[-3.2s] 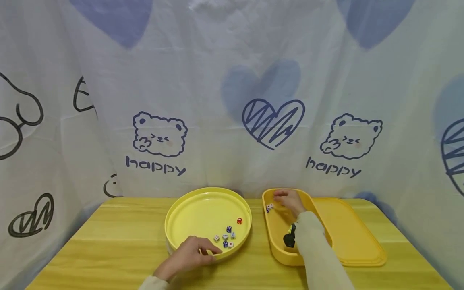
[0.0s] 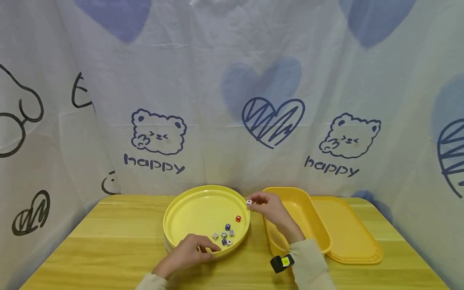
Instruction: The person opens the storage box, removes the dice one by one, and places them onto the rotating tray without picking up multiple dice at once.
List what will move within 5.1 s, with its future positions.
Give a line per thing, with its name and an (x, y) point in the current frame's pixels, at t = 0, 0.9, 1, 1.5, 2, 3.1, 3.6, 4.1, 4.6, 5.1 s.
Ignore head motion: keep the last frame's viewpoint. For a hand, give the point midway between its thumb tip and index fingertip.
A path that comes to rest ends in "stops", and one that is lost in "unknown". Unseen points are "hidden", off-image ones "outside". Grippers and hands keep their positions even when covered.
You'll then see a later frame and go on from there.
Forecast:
white die: (249, 202) (233, 221) (233, 221) (235, 219) (235, 218) (241, 222) stops
right hand: (245, 200) (230, 219) (231, 219) (232, 217) (232, 217) (238, 206) (254, 190) (268, 176) (268, 196) (266, 202)

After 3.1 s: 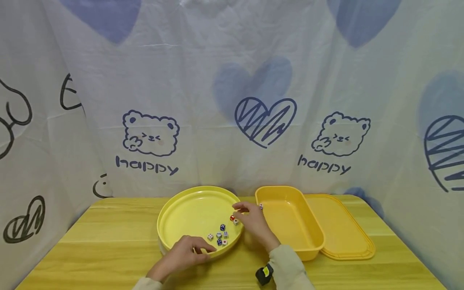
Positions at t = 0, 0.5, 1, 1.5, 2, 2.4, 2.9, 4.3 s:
white die: (261, 205) (261, 205) (261, 205) (261, 205) (261, 205) (261, 205) (261, 203) (257, 180)
right hand: (232, 206) (247, 190) (262, 175) (263, 195) (260, 202) (258, 203) (258, 202) (253, 179)

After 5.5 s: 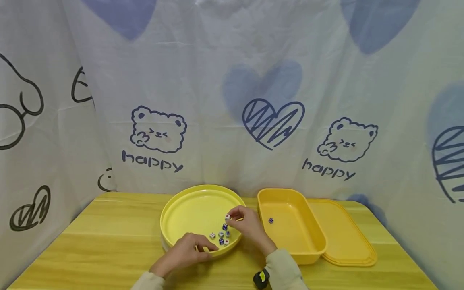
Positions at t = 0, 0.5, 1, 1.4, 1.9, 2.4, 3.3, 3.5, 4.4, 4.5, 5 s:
white die: (228, 217) (231, 214) (232, 215) (235, 231) stops
blue die: (271, 221) (271, 221) (271, 221) (271, 221) (271, 221) (271, 221) (271, 221) (271, 221) (271, 221) (271, 221) (287, 219)
right hand: (227, 214) (229, 212) (229, 213) (231, 211) (233, 207) (241, 182) (274, 189) (273, 193) (269, 213) stops

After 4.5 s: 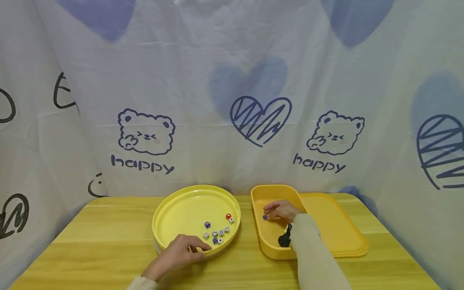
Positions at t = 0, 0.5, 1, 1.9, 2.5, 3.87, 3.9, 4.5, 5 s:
blue die: (265, 217) (264, 216) (265, 213) (266, 205) (264, 193) (225, 208) (225, 208) (221, 215) (221, 216)
right hand: (262, 211) (261, 213) (261, 211) (261, 204) (259, 191) (223, 205) (223, 205) (219, 213) (220, 213)

